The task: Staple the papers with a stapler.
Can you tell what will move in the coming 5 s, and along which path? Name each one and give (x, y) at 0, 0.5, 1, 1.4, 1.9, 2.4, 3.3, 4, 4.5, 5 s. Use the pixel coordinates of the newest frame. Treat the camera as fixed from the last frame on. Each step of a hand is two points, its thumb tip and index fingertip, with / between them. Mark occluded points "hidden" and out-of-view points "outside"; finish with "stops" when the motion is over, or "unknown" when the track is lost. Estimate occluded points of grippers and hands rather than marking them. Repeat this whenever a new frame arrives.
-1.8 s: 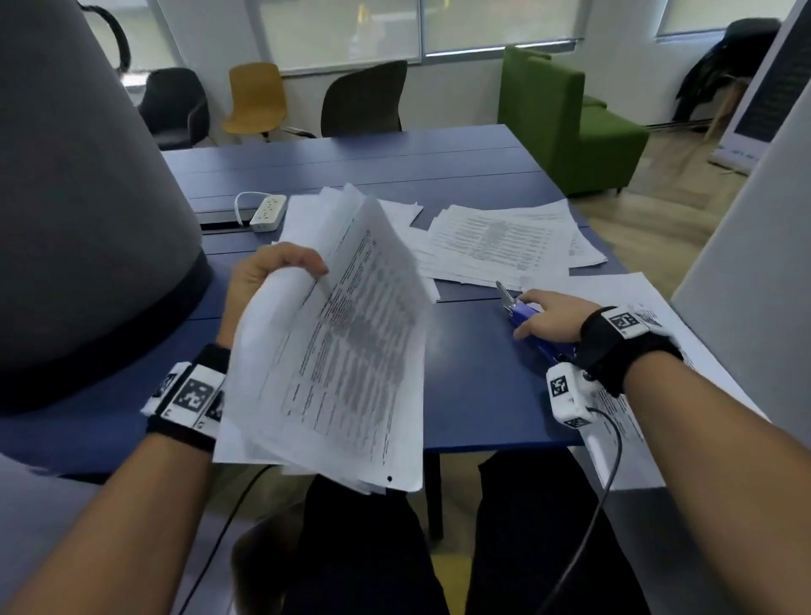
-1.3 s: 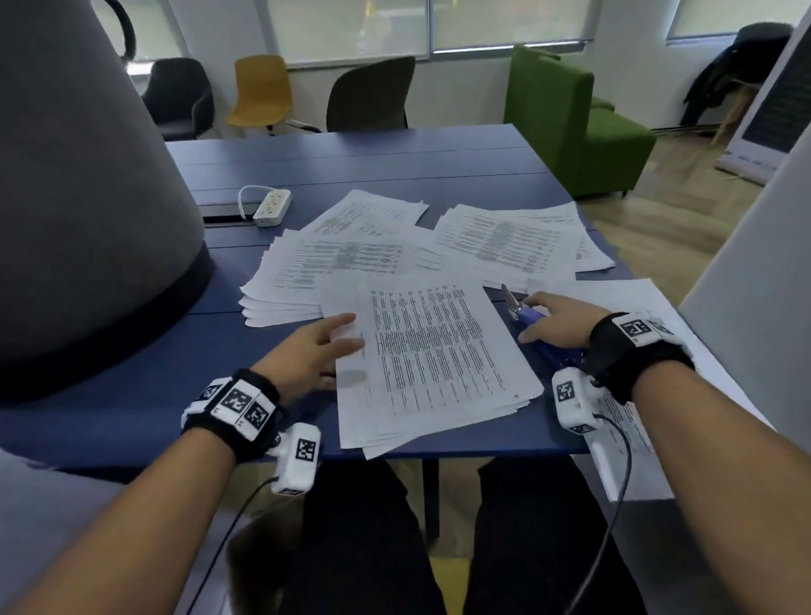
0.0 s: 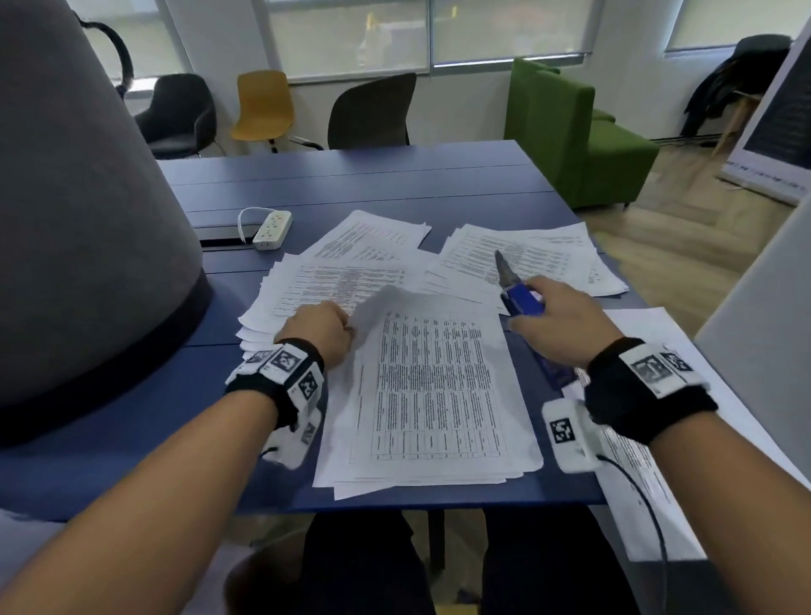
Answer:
blue stapler: (527, 308) (454, 335) (449, 376) (428, 383) (428, 382) (427, 392) (437, 395) (443, 389) (444, 390) (423, 361)
set of printed sheets: (428, 387) (382, 353) (353, 361) (339, 363) stops
left hand: (349, 331)/(343, 341) (348, 302)/(371, 313) (385, 357)/(371, 329) stops
right hand: (513, 319)/(514, 298) (435, 317)/(441, 277) (437, 369)/(413, 340) (417, 378)/(397, 349) (414, 373)/(400, 343) (411, 376)/(394, 346) (418, 368)/(394, 346) (423, 368)/(404, 346) (426, 366)/(407, 350) (420, 368)/(418, 338)

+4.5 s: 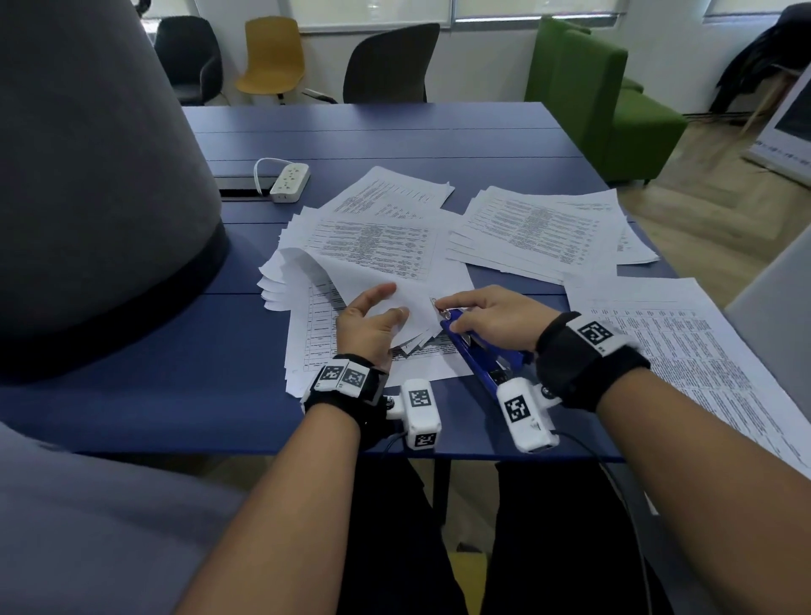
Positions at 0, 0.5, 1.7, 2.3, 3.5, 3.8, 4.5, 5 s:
blue stapler: (471, 346) (451, 317) (487, 337) (472, 325) (476, 315) (470, 326) (480, 333) (460, 294)
set of printed sheets: (362, 317) (363, 319) (408, 285) (441, 322) (448, 330) (447, 345) (456, 351) (470, 334)
left hand: (412, 316)/(399, 290) (411, 312)/(398, 288) (417, 216)/(384, 221) (403, 240)/(410, 227) (434, 288)/(425, 262) (431, 297)/(429, 274) (430, 302)/(417, 277) (441, 238)/(430, 239)
right hand: (455, 322)/(435, 305) (449, 323)/(446, 294) (469, 301)/(465, 284) (464, 273)/(450, 251) (456, 279)/(449, 239) (448, 283)/(442, 251) (458, 286)/(447, 259) (453, 290)/(438, 255)

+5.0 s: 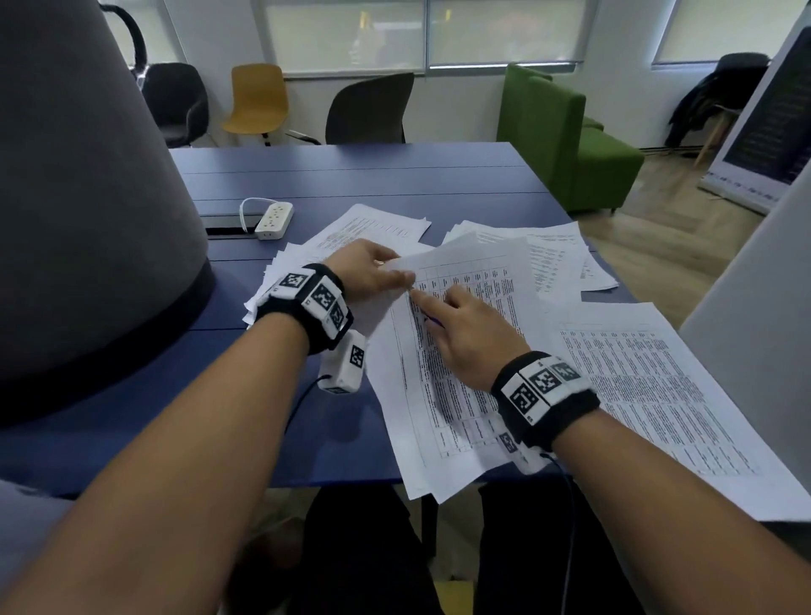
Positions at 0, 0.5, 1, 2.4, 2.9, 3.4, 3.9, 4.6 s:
blue stapler: (435, 325) (435, 331) (424, 325) (433, 352) (439, 351) (420, 329) (443, 326) (444, 381)
set of printed sheets: (446, 361) (451, 354) (434, 355) (415, 369) (411, 368) (433, 355) (419, 364) (416, 376)
left hand: (415, 273)/(406, 274) (397, 275)/(400, 285) (389, 271)/(392, 285) (384, 286)/(386, 297) (398, 312)/(393, 299) (394, 277)/(386, 296) (385, 290)/(377, 306) (351, 366)/(345, 339)
right hand: (428, 321)/(413, 289) (418, 314)/(407, 284) (406, 309)/(397, 281) (398, 316)/(393, 298) (401, 308)/(393, 294) (402, 325)/(391, 308) (419, 321)/(411, 295) (411, 356)/(399, 332)

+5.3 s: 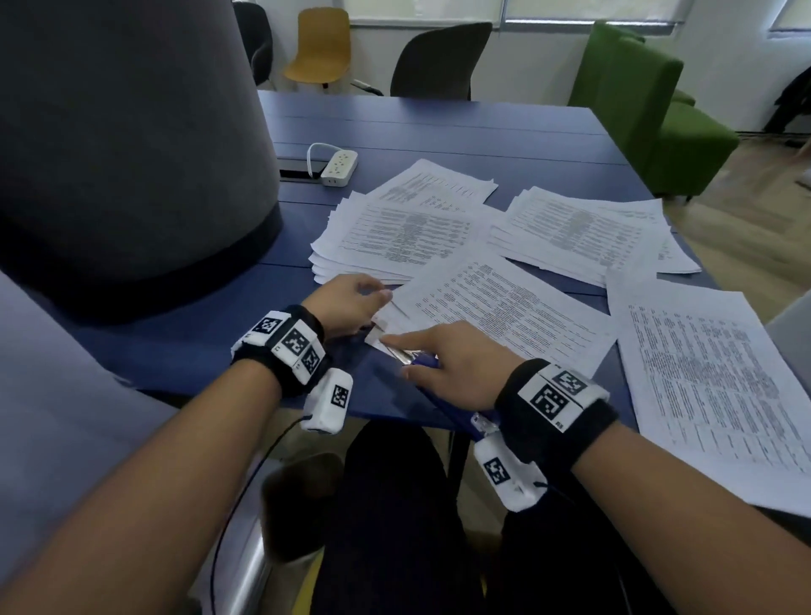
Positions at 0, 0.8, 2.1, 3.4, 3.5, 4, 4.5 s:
blue stapler: (433, 378) (292, 523) (501, 323) (653, 330) stops
set of printed sheets: (501, 311) (441, 334) (463, 329) (517, 268) (530, 244) (529, 255) (544, 257)
left hand: (390, 289)/(387, 292) (190, 431)/(200, 372) (419, 298)/(389, 277) (430, 207)/(411, 169) (431, 198)/(370, 137) (471, 226)/(438, 179) (468, 226)/(465, 205)
right hand: (404, 368)/(384, 337) (260, 507)/(263, 491) (484, 293)/(487, 291) (573, 245)/(574, 230) (588, 229)/(592, 213) (576, 249)/(583, 220) (585, 255)/(600, 224)

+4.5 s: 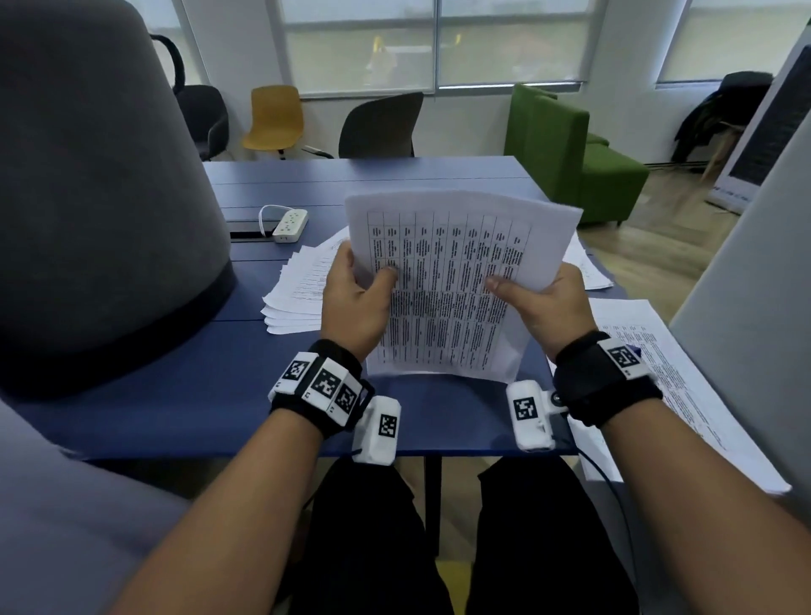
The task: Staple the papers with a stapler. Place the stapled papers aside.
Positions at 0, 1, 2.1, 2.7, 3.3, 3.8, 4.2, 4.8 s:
blue stapler: (634, 350) (634, 350) (473, 246) (417, 249) (527, 208) (635, 249) (606, 360) (550, 343)
set of printed sheets: (446, 287) (440, 307) (460, 388) (459, 401) (456, 357) (598, 349) (574, 361) (574, 361)
set of printed sheets: (302, 289) (302, 289) (302, 289) (302, 289) (302, 289) (302, 289) (302, 289) (364, 273)
left hand: (390, 268)/(383, 250) (384, 280)/(384, 265) (404, 353)/(404, 332) (408, 353)/(416, 337) (407, 327)/(418, 309) (519, 342)/(517, 316) (477, 351)/(481, 336) (384, 345)/(379, 311)
right hand: (489, 281)/(497, 255) (535, 249)/(526, 271) (479, 213)/(481, 218) (407, 218)/(417, 245) (552, 150)/(538, 162) (635, 206)/(643, 213) (592, 332)/(604, 352) (534, 319)/(543, 323)

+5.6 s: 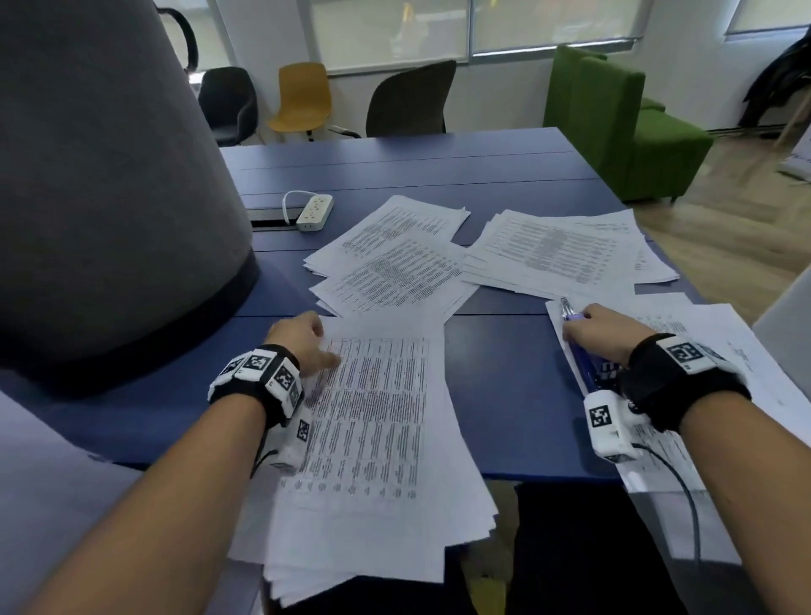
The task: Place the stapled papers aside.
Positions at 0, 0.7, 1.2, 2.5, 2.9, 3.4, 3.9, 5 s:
blue stapler: (585, 355) (589, 357) (592, 354) (495, 374) (499, 376) (488, 369) (485, 349) (469, 342)
set of printed sheets: (374, 431) (438, 446) (447, 375) (446, 400) (446, 397) (442, 384) (415, 358) (405, 363)
left hand: (342, 356)/(318, 342) (386, 350)/(364, 328) (413, 347)/(425, 331) (403, 379)/(424, 313) (403, 368)/(429, 323) (411, 328)/(402, 313) (416, 319)/(409, 313) (409, 345)/(398, 318)
right hand: (566, 329)/(577, 333) (566, 331)/(576, 333) (573, 330)/(582, 336) (473, 352)/(449, 336) (476, 351)/(449, 335) (469, 344)/(446, 325) (472, 330)/(446, 302) (462, 307)/(441, 288)

